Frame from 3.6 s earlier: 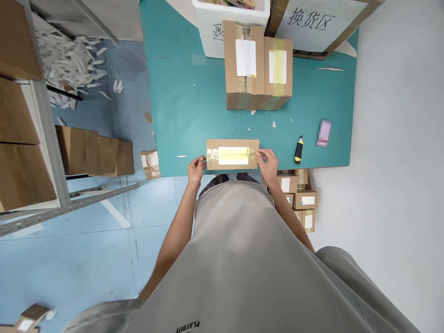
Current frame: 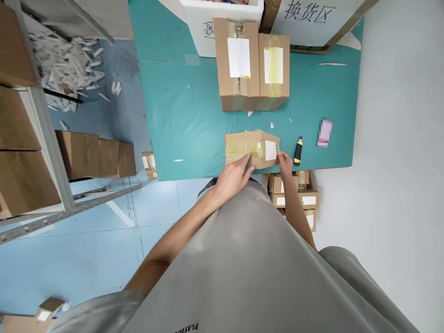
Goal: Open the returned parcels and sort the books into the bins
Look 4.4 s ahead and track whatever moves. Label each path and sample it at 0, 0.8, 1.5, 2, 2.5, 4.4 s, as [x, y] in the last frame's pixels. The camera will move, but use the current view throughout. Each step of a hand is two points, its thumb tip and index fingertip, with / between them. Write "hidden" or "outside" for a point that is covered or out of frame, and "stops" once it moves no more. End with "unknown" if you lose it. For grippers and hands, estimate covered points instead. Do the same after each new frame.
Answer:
small flat cardboard parcel: [252, 150] [198, 154] [226, 149] [229, 145] [224, 148] [227, 146]
large cardboard parcel with white label: [237, 65] [237, 65] [237, 65] [237, 65] [232, 69] [269, 64]
cardboard parcel with yellow-taped label: [274, 71] [274, 71] [274, 71] [274, 71] hidden [305, 65]
black and yellow utility knife: [298, 151] [298, 151] [298, 151] [298, 151] [298, 151] [259, 147]
left hand: [252, 167]/[251, 154] [180, 157]/[180, 159] [210, 156]/[209, 152] [205, 164]/[209, 159] [217, 93]/[207, 87] [199, 126]/[205, 128]
right hand: [277, 149]/[272, 151] [172, 183]/[171, 165] [246, 148]/[254, 144] [250, 164]/[251, 161] unknown

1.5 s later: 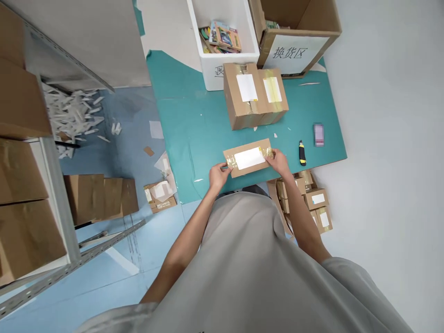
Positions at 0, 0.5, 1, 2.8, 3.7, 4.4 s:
large cardboard parcel with white label: [243, 95] [243, 95] [240, 95] [267, 88] stops
cardboard parcel with yellow-taped label: [273, 94] [273, 94] hidden [296, 85] stops
black and yellow utility knife: [302, 154] [302, 154] [302, 154] [272, 153] [249, 163] [244, 166]
left hand: [233, 167]/[230, 164] [226, 177]/[228, 172] [231, 114]/[221, 111] [223, 142]/[224, 145] [235, 174]/[231, 159] [236, 174]/[231, 158]
right hand: [263, 154]/[268, 150] [266, 170]/[266, 167] unknown

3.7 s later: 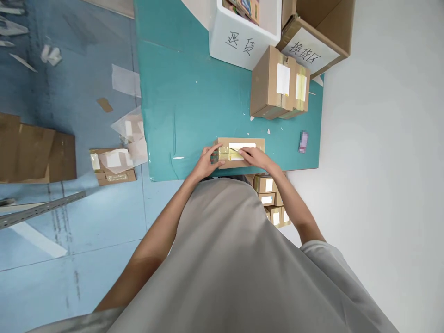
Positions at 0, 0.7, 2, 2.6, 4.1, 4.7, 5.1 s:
small flat cardboard parcel: [241, 153] [239, 152] [240, 149] [244, 149] [268, 138] [273, 138] [275, 137]
black and yellow utility knife: [243, 154] [237, 155] [260, 150] [272, 150] [292, 139] [273, 148] [267, 146]
left hand: [223, 162]/[221, 144] [224, 161]/[221, 144] [228, 144]/[222, 141] [230, 140]/[223, 143] [251, 138]/[248, 133] [259, 134]/[253, 131] [264, 134]/[255, 131]
right hand: [239, 149]/[245, 158] [228, 152]/[241, 159] [248, 150]/[249, 151] [269, 150]/[269, 154] [289, 139]/[284, 139] [274, 152]/[267, 143] [271, 151]/[265, 143]

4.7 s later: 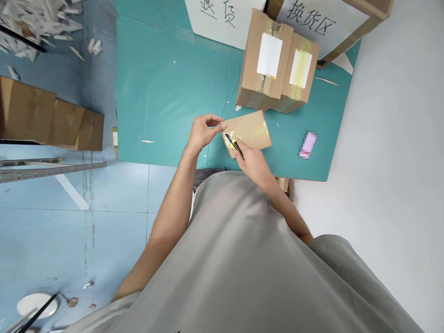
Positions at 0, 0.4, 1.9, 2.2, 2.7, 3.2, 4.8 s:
small flat cardboard parcel: [247, 133] [247, 133] [246, 135] [242, 140] [242, 138] [241, 138] [243, 146]
black and yellow utility knife: [236, 146] [229, 142] [274, 138] [268, 150] [266, 144] [265, 142] [274, 142]
left hand: [226, 126]/[222, 122] [230, 126]/[222, 123] [229, 126]/[223, 120] [264, 140]/[264, 130] [267, 142]/[266, 132] [267, 142]/[266, 131] [225, 151]/[220, 137]
right hand: [234, 151]/[233, 138] [232, 149]/[232, 138] [271, 143]/[271, 134] [268, 153]/[267, 146] [267, 152]/[270, 141] [266, 152]/[269, 144] [271, 141]/[268, 140]

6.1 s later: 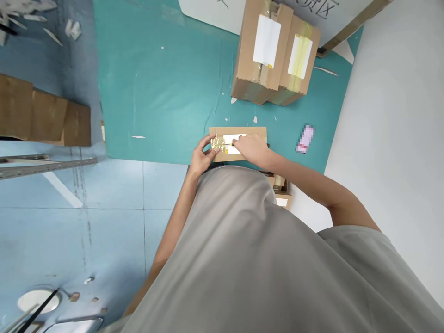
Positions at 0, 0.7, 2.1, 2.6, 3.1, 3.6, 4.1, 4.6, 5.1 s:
small flat cardboard parcel: [238, 144] [228, 143] [251, 143] [250, 142] [251, 143] [247, 144] [250, 146] [247, 146] [245, 157]
black and yellow utility knife: [235, 143] [325, 146] [276, 143] [276, 142] [253, 152] [256, 149] [253, 153] [253, 157] [236, 167]
left hand: [220, 149]/[215, 136] [207, 147]/[203, 133] [231, 149]/[231, 121] [227, 148]/[232, 123] [229, 151]/[232, 124] [228, 151]/[234, 127] [230, 151]/[240, 132] [224, 150]/[236, 130] [221, 155]/[236, 136]
right hand: [241, 145]/[237, 146] [300, 143]/[302, 150] [268, 143]/[269, 146] [266, 142]/[270, 145] [254, 154]/[252, 146] [231, 155]/[238, 152] [240, 154]/[243, 153] [233, 159]/[232, 147] [235, 172]/[236, 161]

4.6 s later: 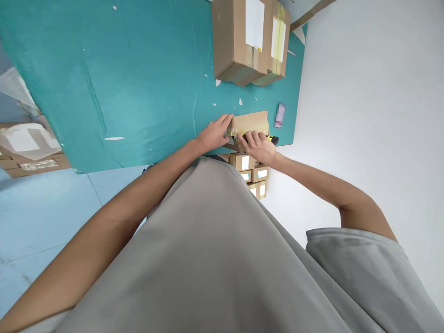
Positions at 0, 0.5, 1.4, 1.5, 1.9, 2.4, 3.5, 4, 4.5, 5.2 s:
small flat cardboard parcel: [248, 130] [248, 141] [246, 134] [246, 138] [246, 139] [244, 136] [233, 117] [231, 116] [235, 111] [236, 109]
black and yellow utility knife: [261, 139] [248, 151] [235, 142] [237, 148] [236, 150] [233, 147] [256, 126] stops
left hand: [227, 138]/[234, 116] [227, 143]/[236, 122] [225, 140]/[231, 120] [225, 142]/[232, 122] [225, 141]/[233, 122] [225, 139]/[230, 121] [217, 139]/[211, 117] [219, 137]/[206, 117] [221, 125]/[203, 103] [255, 129]/[255, 113]
right hand: [246, 144]/[237, 133] [250, 155]/[245, 145] [237, 147]/[236, 142] [238, 150]/[237, 146] [238, 154]/[236, 152] [238, 153]/[234, 149] [255, 126]/[254, 120] unknown

